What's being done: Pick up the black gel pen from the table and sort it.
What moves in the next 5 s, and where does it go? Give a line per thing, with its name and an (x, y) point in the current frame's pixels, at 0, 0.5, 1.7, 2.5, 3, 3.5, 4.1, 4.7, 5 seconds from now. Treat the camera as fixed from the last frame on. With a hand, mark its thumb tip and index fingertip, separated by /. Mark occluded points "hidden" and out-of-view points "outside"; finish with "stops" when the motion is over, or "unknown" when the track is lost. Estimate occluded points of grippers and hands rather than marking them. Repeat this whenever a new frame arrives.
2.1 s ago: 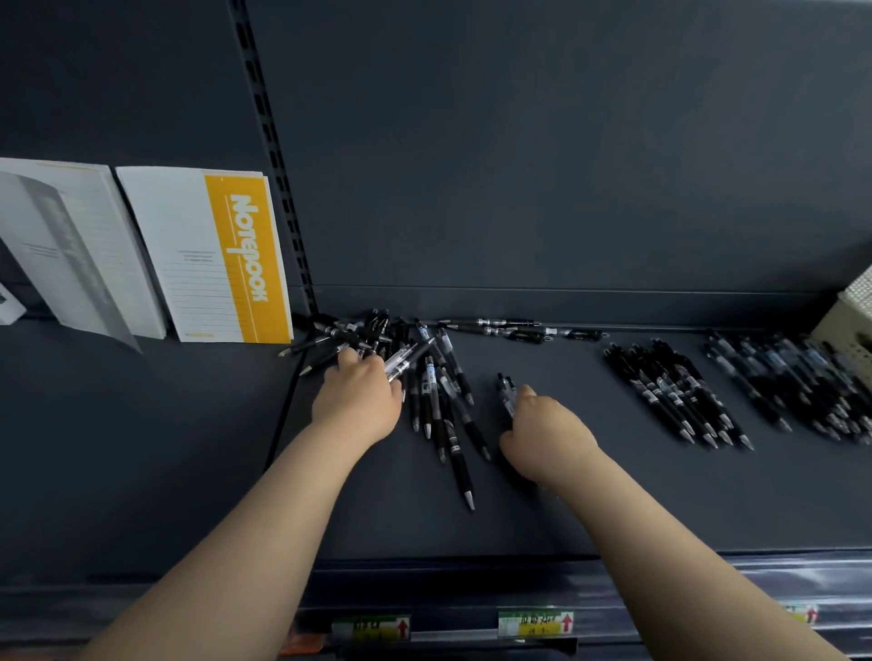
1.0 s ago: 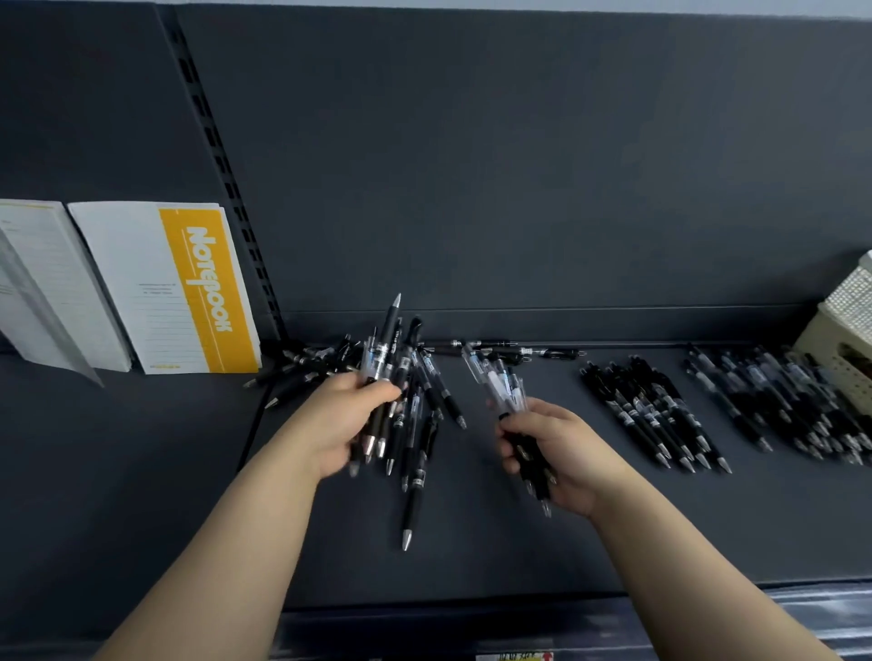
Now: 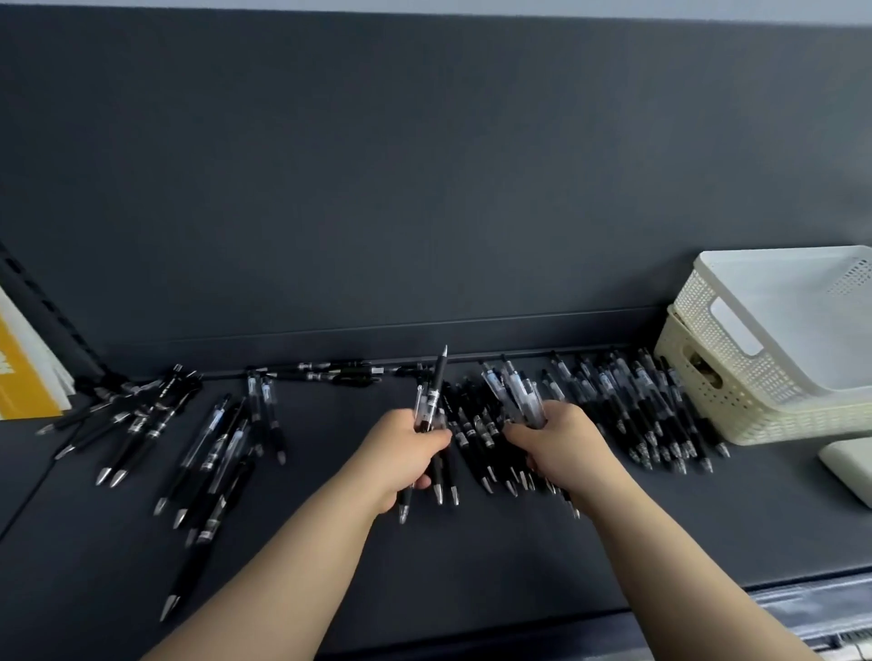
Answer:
bunch of black gel pens: (428, 436) (433, 438) (565, 412) (569, 413) (581, 415) (599, 414) (522, 425) hidden hidden
bunch of clear-barrel gel pens: (531, 423) (549, 421) (686, 390) (683, 389) (653, 398) hidden hidden hidden hidden
clear-barrel gel pen: hidden hidden (555, 423) (564, 421) (575, 424) (586, 430) (476, 385) (647, 389) hidden
left hand: (446, 429)/(445, 430) (449, 429)/(445, 428) (577, 388)/(591, 384) (580, 396)/(590, 388) (590, 397)/(598, 390) (604, 405)/(618, 398) (484, 349)/(501, 349) (543, 389)/(540, 371) (437, 386)/(435, 362)
right hand: (506, 426)/(526, 438) (532, 423)/(536, 431) (679, 389)/(692, 400) (675, 376)/(674, 381) (647, 392)/(657, 347) (600, 368)/(599, 392) (547, 421)/(507, 404) (653, 386)/(653, 383) (518, 381)/(509, 362)

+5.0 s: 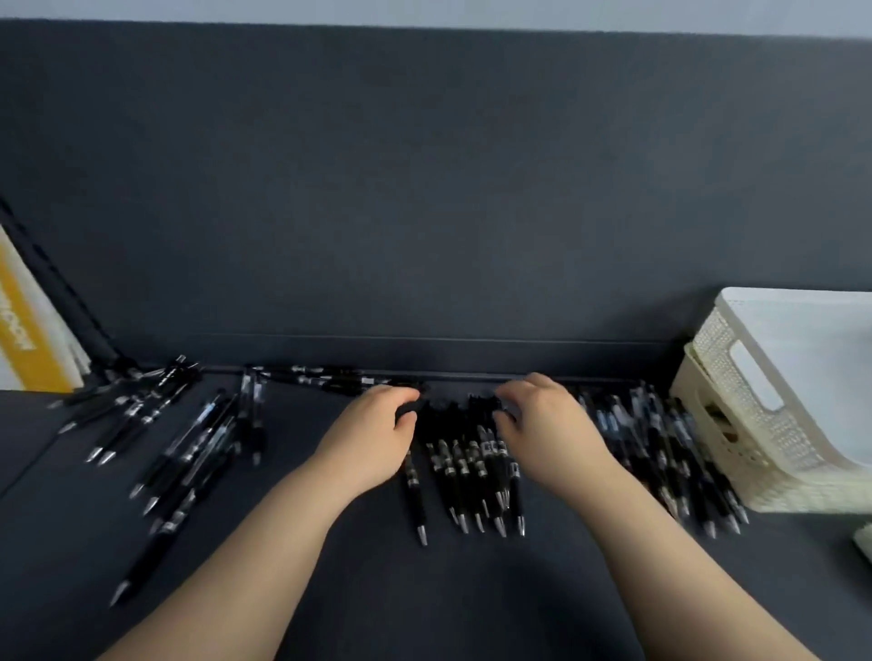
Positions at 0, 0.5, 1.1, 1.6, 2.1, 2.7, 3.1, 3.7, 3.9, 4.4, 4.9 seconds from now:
bunch of mixed gel pens: (188, 463) (188, 463) (175, 460) (252, 433) (307, 445) (306, 459) (323, 462) (383, 465) (386, 460) (386, 457) (398, 451)
small bunch of black gel pens: (327, 379) (327, 379) (339, 376) (375, 325) (358, 382) (409, 388) (428, 384) (456, 378) (469, 374) (467, 472) hidden
left hand: (413, 405)/(418, 379) (217, 452)/(174, 410) (190, 439)/(183, 433) (276, 409)/(273, 400) (329, 418)/(344, 406) (326, 440)/(328, 426) (344, 439)/(343, 425) (400, 440)/(397, 430) (404, 434)/(400, 425) (406, 436)/(402, 422) (412, 406)/(430, 412)
right hand: (498, 409)/(495, 388) (325, 393)/(318, 366) (321, 383)/(315, 366) (333, 327)/(326, 314) (322, 406)/(319, 333) (363, 393)/(360, 377) (395, 376)/(377, 373) (433, 400)/(428, 397) (444, 391)/(430, 388) (486, 430)/(444, 450) (445, 434)/(439, 431)

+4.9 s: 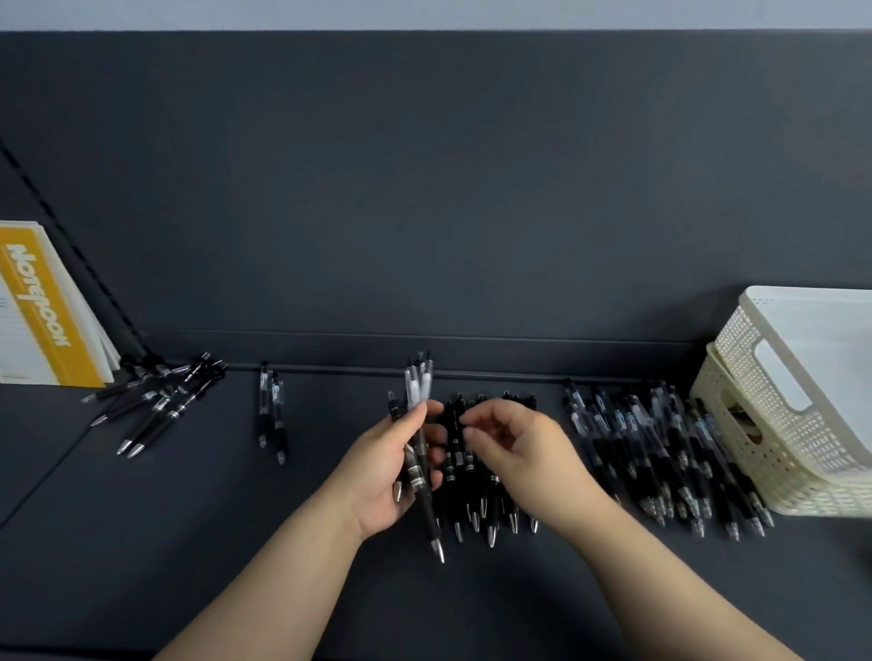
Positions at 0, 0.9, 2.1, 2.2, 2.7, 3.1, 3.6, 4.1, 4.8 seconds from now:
bunch of mixed gel pens: (417, 447) (442, 462) (439, 466) (439, 467) hidden hidden hidden hidden hidden
bunch of black gel pens: (161, 395) (161, 395) (161, 395) (161, 395) (161, 395) (169, 389) (192, 415) (186, 419) (326, 419)
pair of clear-barrel gel pens: (272, 412) (272, 412) (272, 412) (272, 412) (272, 412) (272, 412) (268, 402) (282, 414) (373, 437)
few clear-barrel gel pens: (418, 416) (548, 443) (651, 434) hidden hidden hidden hidden hidden hidden
left hand: (431, 403)/(448, 409) (462, 403)/(469, 411) (462, 427)/(441, 385) (447, 427)/(433, 387) (237, 410)/(233, 376) (153, 377)/(153, 351) (172, 408)/(172, 360) (180, 431)/(155, 427) (347, 408)/(359, 403)
right hand: (464, 431)/(459, 427) (528, 421)/(545, 443) (656, 418)/(653, 398) (609, 405)/(615, 384) (297, 425)/(307, 411) (237, 424)/(251, 392) (246, 440)/(251, 402) (263, 432)/(261, 417) (351, 451)/(319, 410)

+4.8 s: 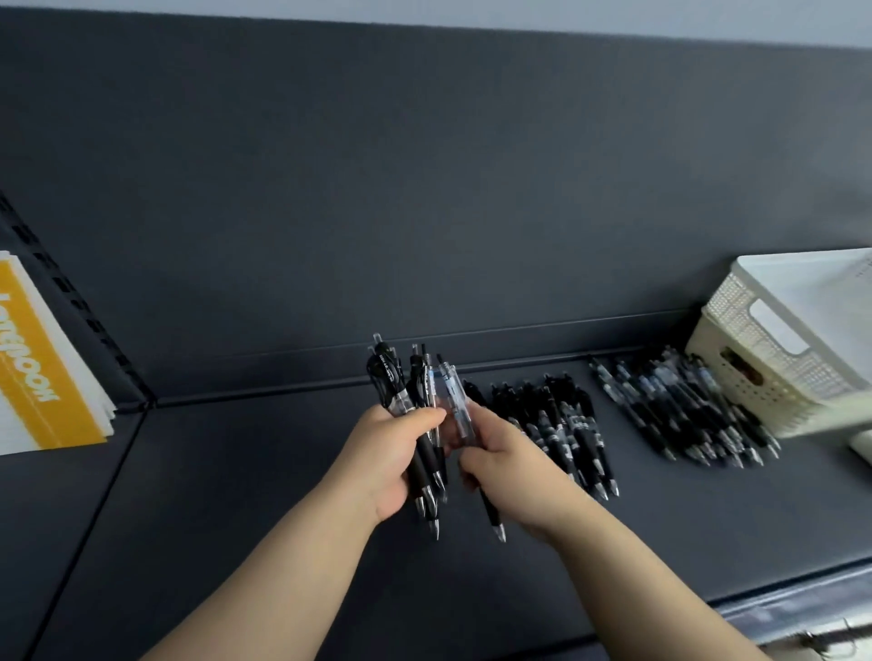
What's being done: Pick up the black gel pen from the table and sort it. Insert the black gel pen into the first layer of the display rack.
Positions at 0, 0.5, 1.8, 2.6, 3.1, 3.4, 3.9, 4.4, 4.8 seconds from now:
bunch of black gel pens: (411, 429) (517, 426) (575, 427) (495, 429) (480, 458) hidden hidden hidden hidden
pair of clear-barrel gel pens: (469, 439) (683, 380) hidden hidden hidden hidden hidden hidden hidden
handful of black gel pens: hidden hidden hidden hidden hidden (502, 451) (497, 442) (470, 456) (389, 494)
few black gel pens: hidden hidden hidden hidden hidden (584, 433) (592, 428) (596, 403) (497, 441)
left hand: (445, 414)/(460, 407) (544, 403)/(550, 401) (604, 402)/(622, 392) (523, 418)/(524, 412) (522, 425)/(466, 404) (521, 430)/(489, 404) (517, 428)/(481, 401) (483, 431)/(482, 428) (405, 436)/(401, 436)
right hand: (462, 456)/(423, 421) (703, 406)/(694, 355) (668, 378)/(658, 362) (569, 410)/(576, 409) (574, 423)/(582, 397) (567, 420)/(562, 400) (580, 418)/(580, 375) (581, 390)/(571, 380) (479, 430)/(467, 424)

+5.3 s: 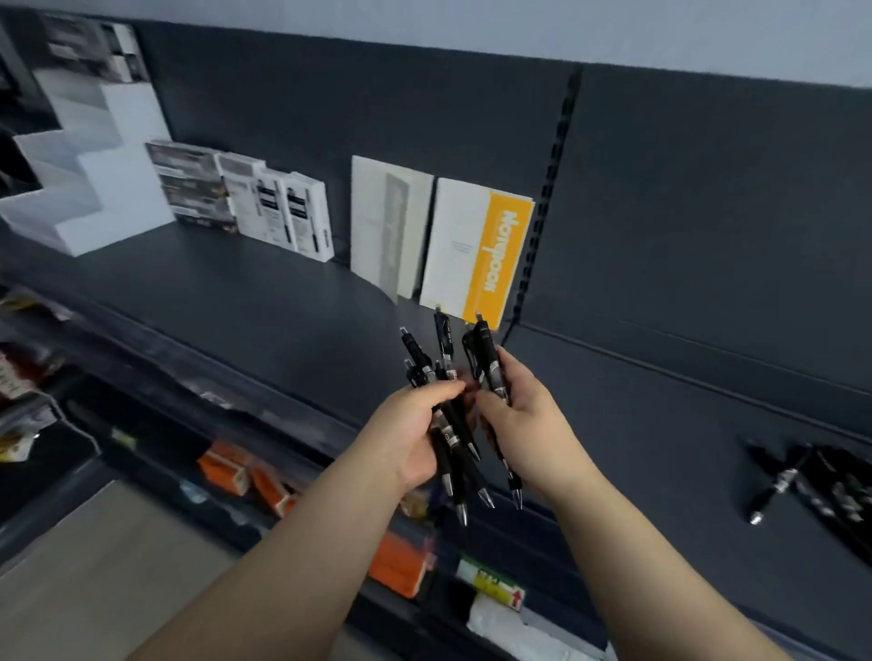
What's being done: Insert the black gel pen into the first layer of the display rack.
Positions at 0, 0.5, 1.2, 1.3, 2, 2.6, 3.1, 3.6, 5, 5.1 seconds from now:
handful of black gel pens: (444, 416) (203, 391) (57, 288) (34, 280) outside outside outside outside outside outside
few black gel pens: (493, 406) (223, 364) (89, 260) (65, 252) outside hidden hidden hidden hidden hidden
black gel pen: hidden hidden hidden hidden hidden (8, 151) (14, 83) (53, 103) (20, 97) (20, 97)
black gel pen: hidden hidden hidden hidden hidden hidden hidden hidden (34, 84) (46, 99)
left hand: (467, 384)/(480, 379) (225, 356)/(239, 343) (71, 253)/(85, 256) (48, 245)/(60, 248) outside outside outside outside stops
right hand: (479, 391)/(458, 353) (209, 359)/(157, 327) (67, 251)/(31, 242) (47, 244)/(15, 237) outside (8, 151)/(5, 156) (6, 75)/outside (41, 96)/(50, 95) (42, 87)/(42, 86) (50, 99)/(58, 99)

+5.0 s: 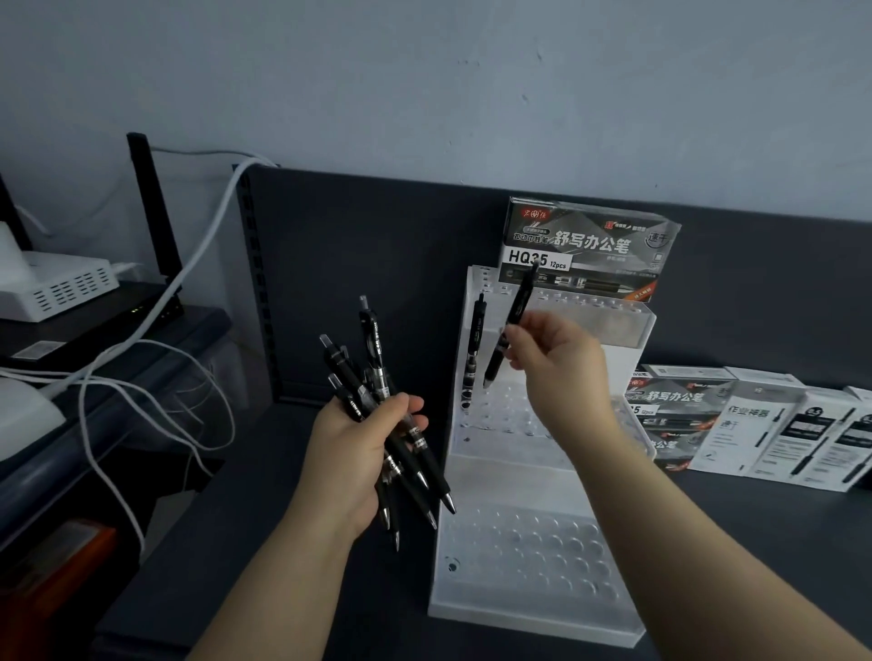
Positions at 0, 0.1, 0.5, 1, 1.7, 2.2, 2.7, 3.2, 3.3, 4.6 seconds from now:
handful of black gel pens: (386, 425) (383, 426) (381, 428) (410, 426) (405, 426) (425, 432) (433, 440) (428, 443) (432, 443) (446, 448)
black gel pen: (511, 324) (502, 341) (492, 353) stops
black gel pen: hidden hidden hidden (447, 437) (511, 353) stops
black gel pen: hidden hidden hidden hidden hidden (444, 360) (586, 304) (532, 357) stops
left hand: (404, 396)/(411, 394) (407, 395)/(412, 395) (406, 394)/(403, 398) (433, 390)/(437, 394) (425, 381)/(428, 394) (456, 400)/(453, 395) (462, 399)/(459, 412) (432, 381)/(448, 396) (438, 384)/(452, 402) (447, 363)/(467, 392)
right hand: (513, 326)/(506, 321) (504, 339)/(498, 333) (496, 350)/(493, 357) (428, 431)/(441, 431) (512, 356)/(509, 350) (474, 357)/(477, 365) (584, 292)/(577, 299) (526, 352)/(529, 352) (523, 355)/(534, 351) (565, 331)/(552, 322)

